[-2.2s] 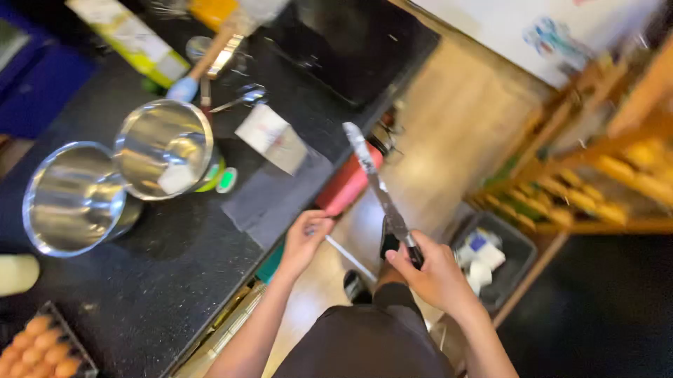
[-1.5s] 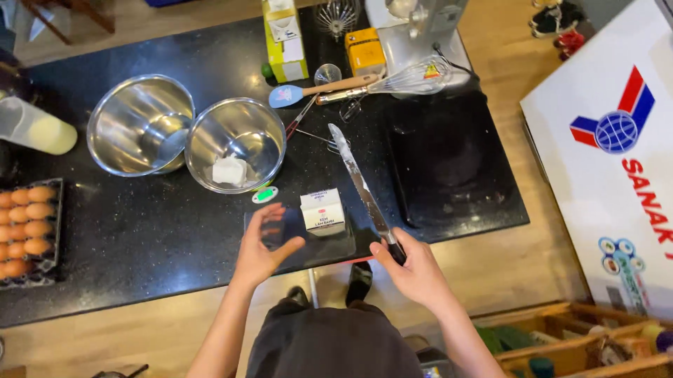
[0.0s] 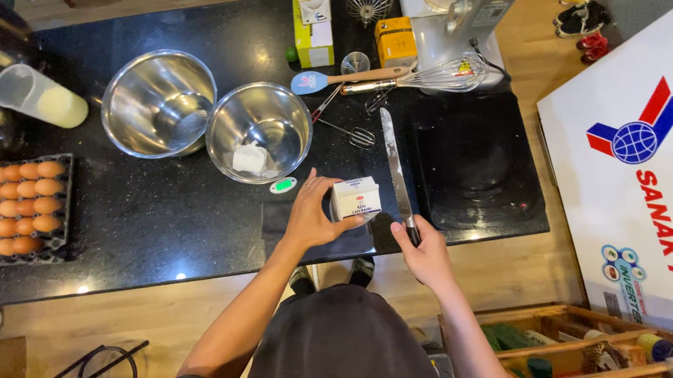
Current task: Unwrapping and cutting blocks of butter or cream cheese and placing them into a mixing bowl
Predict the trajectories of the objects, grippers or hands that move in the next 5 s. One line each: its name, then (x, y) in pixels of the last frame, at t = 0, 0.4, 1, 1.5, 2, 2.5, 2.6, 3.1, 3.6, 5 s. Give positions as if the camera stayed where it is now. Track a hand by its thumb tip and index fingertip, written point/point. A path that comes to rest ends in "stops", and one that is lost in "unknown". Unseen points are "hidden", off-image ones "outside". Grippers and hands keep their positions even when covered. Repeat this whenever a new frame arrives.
long serrated knife with black handle: (400, 181) (404, 184) (389, 215) (385, 224) (367, 245) (364, 243) (363, 242) (351, 259) (359, 242) (358, 211)
white whip topping carton: (355, 201) (346, 192) (354, 212) (364, 213) (360, 237) (349, 225) (347, 222) (332, 206) (349, 218) (350, 212)
left hand: (361, 219)/(342, 185) (355, 205)/(326, 179) (364, 230)/(345, 189) (371, 227)/(363, 184) (379, 248)/(378, 215) (373, 224)/(355, 198) (370, 219)/(349, 196) (348, 191)/(328, 175) (362, 221)/(349, 196) (367, 212)/(346, 193)
right hand: (395, 225)/(404, 236) (399, 227)/(409, 238) (392, 242)/(388, 257) (389, 253)/(376, 267) (368, 265)/(354, 280) (365, 263)/(351, 278) (363, 262)/(351, 279) (355, 283)/(343, 307) (360, 260)/(351, 279) (355, 228)/(345, 246)

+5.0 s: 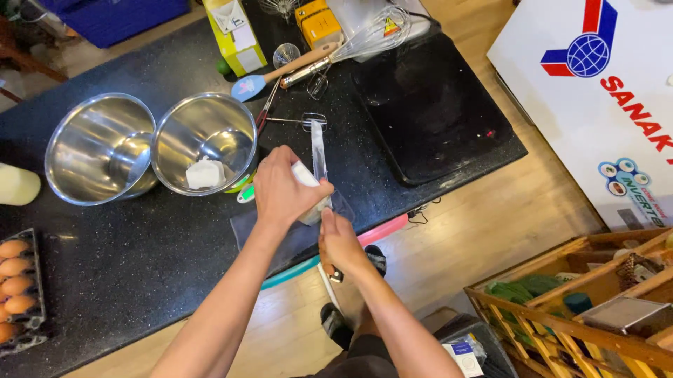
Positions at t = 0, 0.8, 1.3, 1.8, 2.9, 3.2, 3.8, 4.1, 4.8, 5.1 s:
long serrated knife with black handle: (323, 189) (319, 197) (326, 189) (320, 184) (323, 234) (313, 217) (317, 196) (317, 196) (307, 205) (308, 183)
white whip topping carton: (307, 187) (297, 175) (307, 180) (302, 170) (302, 165) (297, 160) (303, 164) (295, 178) (291, 166) (286, 158)
dark grey cloth: (294, 236) (294, 236) (306, 240) (300, 233) (303, 232) (294, 230) (302, 229) (310, 232) (333, 210) (343, 198)
left hand: (323, 181)/(294, 167) (315, 165)/(291, 159) (324, 182)/(308, 153) (311, 169)/(305, 154) (307, 153)/(297, 141) (305, 152)/(295, 138) (328, 170)/(293, 135) (310, 186)/(297, 156) (307, 167)/(289, 143) (301, 164)/(282, 140)
right hand: (325, 207)/(321, 229) (323, 208)/(323, 232) (332, 191)/(340, 212) (327, 198)/(329, 222) (323, 253)/(319, 276) (311, 227)/(308, 254) (316, 202)/(312, 223) (320, 203)/(326, 226) (305, 216)/(303, 242) (307, 191)/(309, 217)

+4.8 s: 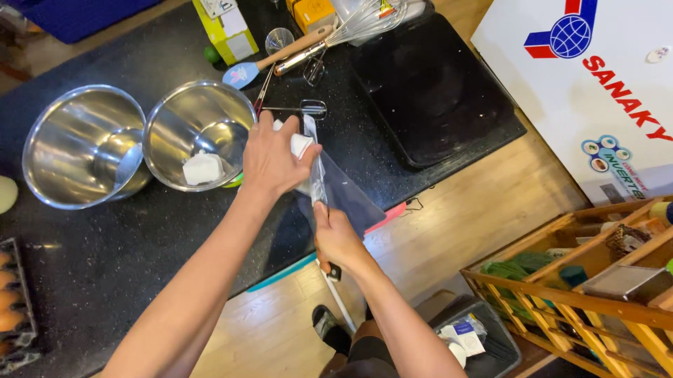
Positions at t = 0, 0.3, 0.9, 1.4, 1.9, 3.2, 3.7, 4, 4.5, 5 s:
long serrated knife with black handle: (319, 191) (317, 169) (320, 214) (316, 173) (333, 183) (316, 169) (317, 182) (321, 201) (309, 170) (310, 165)
white whip topping carton: (301, 150) (295, 143) (301, 145) (295, 144) (308, 164) (294, 141) (292, 139) (287, 139) (285, 131) (291, 139)
dark grey cloth: (343, 196) (352, 183) (348, 190) (351, 179) (357, 175) (342, 149) (342, 152) (342, 152) (342, 152) (339, 143)
left hand: (317, 151)/(298, 127) (311, 148)/(290, 123) (311, 144)/(290, 125) (309, 149)/(282, 129) (328, 178)/(306, 131) (315, 149)/(283, 130) (315, 150)/(280, 119) (307, 146)/(274, 120) (307, 135)/(275, 117) (307, 141)/(273, 124)
right hand: (318, 202)/(317, 230) (317, 177)/(320, 204) (318, 227)/(314, 250) (318, 183)/(320, 213) (336, 193)/(345, 214) (313, 176)/(325, 208) (318, 192)/(317, 215) (326, 219)/(323, 237) (305, 181)/(318, 211) (305, 175)/(310, 199)

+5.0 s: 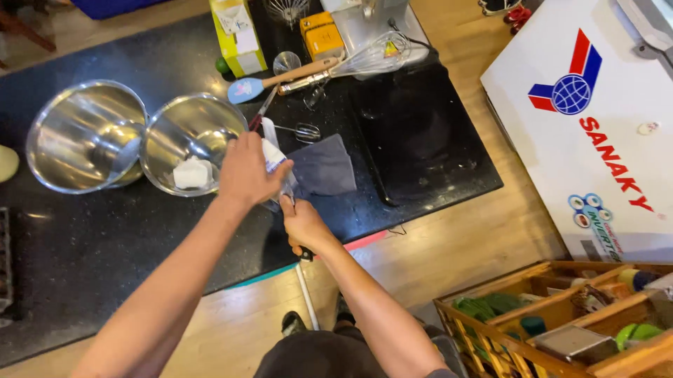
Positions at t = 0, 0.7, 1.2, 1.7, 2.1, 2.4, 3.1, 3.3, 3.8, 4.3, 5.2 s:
long serrated knife with black handle: (287, 189) (301, 226) (304, 258) (290, 221) (299, 212) (297, 209) (306, 245) (310, 241) (294, 205) (293, 194) (294, 200)
white whip topping carton: (272, 163) (290, 182) (286, 190) (278, 179) (273, 181) (277, 186) (277, 181) (280, 177) (276, 166) stops
dark grey cloth: (320, 170) (329, 187) (330, 192) (324, 174) (316, 168) (311, 167) (311, 167) (314, 162) (312, 156) (307, 158) (302, 155)
left hand: (287, 167)/(258, 147) (303, 186)/(273, 165) (301, 189)/(271, 171) (289, 182)/(262, 168) (292, 193)/(245, 163) (290, 197)/(278, 158) (292, 190)/(281, 155) (299, 187)/(283, 150) (297, 178)/(275, 145) (294, 173)/(268, 144) (289, 170)/(263, 142)
right hand: (281, 198)/(282, 220) (298, 236)/(295, 259) (299, 275)/(301, 298) (285, 231)/(284, 252) (298, 218)/(306, 241) (296, 218)/(303, 240) (306, 264)/(311, 286) (308, 256)/(310, 273) (288, 217)/(294, 240) (288, 207)/(292, 222) (290, 208)/(303, 236)

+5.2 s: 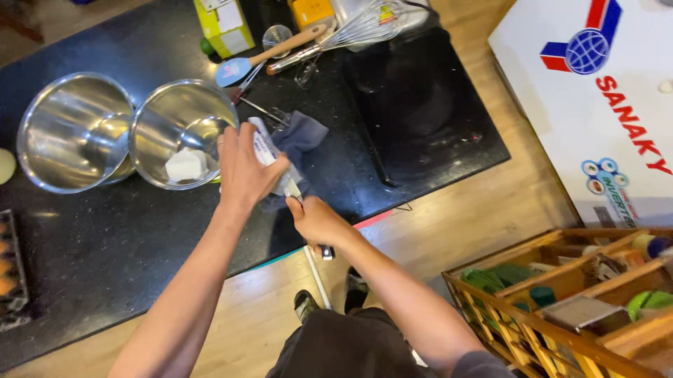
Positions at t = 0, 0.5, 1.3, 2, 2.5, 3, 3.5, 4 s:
long serrated knife with black handle: (291, 189) (304, 194) (309, 205) (305, 195) (305, 195) (298, 220) (285, 208) (294, 190)
white whip topping carton: (267, 155) (288, 164) (294, 157) (285, 152) (278, 156) (273, 144) (278, 142) (283, 144)
dark grey cloth: (298, 141) (309, 143) (311, 134) stops
left hand: (283, 159)/(254, 131) (301, 172)/(282, 142) (305, 168)/(292, 137) (297, 160)/(281, 130) (294, 164)/(274, 134) (288, 143)/(264, 122) (290, 140)/(265, 117) (295, 144)/(272, 124)
right hand: (287, 198)/(303, 225) (302, 205)/(307, 224) (303, 218)/(312, 241) (307, 202)/(316, 226) (315, 202)/(324, 227) (296, 236)/(300, 264) (275, 221)/(280, 248) (286, 195)/(294, 223)

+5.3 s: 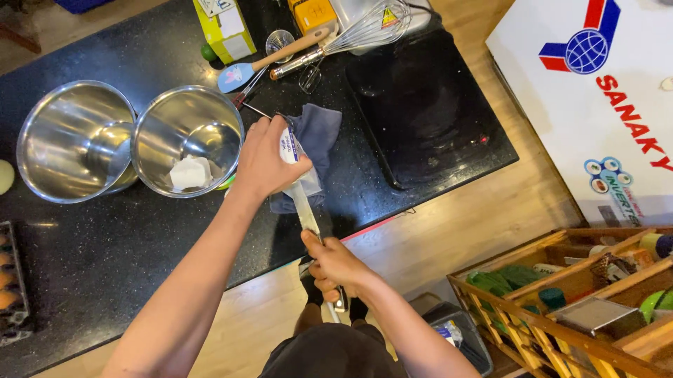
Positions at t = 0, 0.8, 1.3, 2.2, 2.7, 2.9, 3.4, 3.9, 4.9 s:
long serrated knife with black handle: (308, 217) (322, 241) (281, 185) (223, 165) (232, 163) (230, 167) (230, 167) (223, 175) (239, 152)
white whip topping carton: (291, 152) (242, 157) (168, 181) (144, 151) (161, 158) (161, 161) (151, 165) (153, 165) (124, 125)
left hand: (302, 156)/(284, 129) (232, 138)/(231, 137) (125, 172)/(150, 155) (95, 136)/(126, 121) (120, 141)/(134, 126) (122, 143)/(139, 133) (131, 140)/(146, 137) (129, 137)/(139, 140) (89, 100)/(90, 109)
right hand: (303, 232)/(315, 254) (328, 265)/(339, 281) (300, 210)/(322, 224) (249, 178)/(274, 194) (260, 174)/(289, 186) (253, 176)/(289, 190) (252, 172)/(289, 185) (241, 183)/(277, 195) (248, 155)/(278, 162)

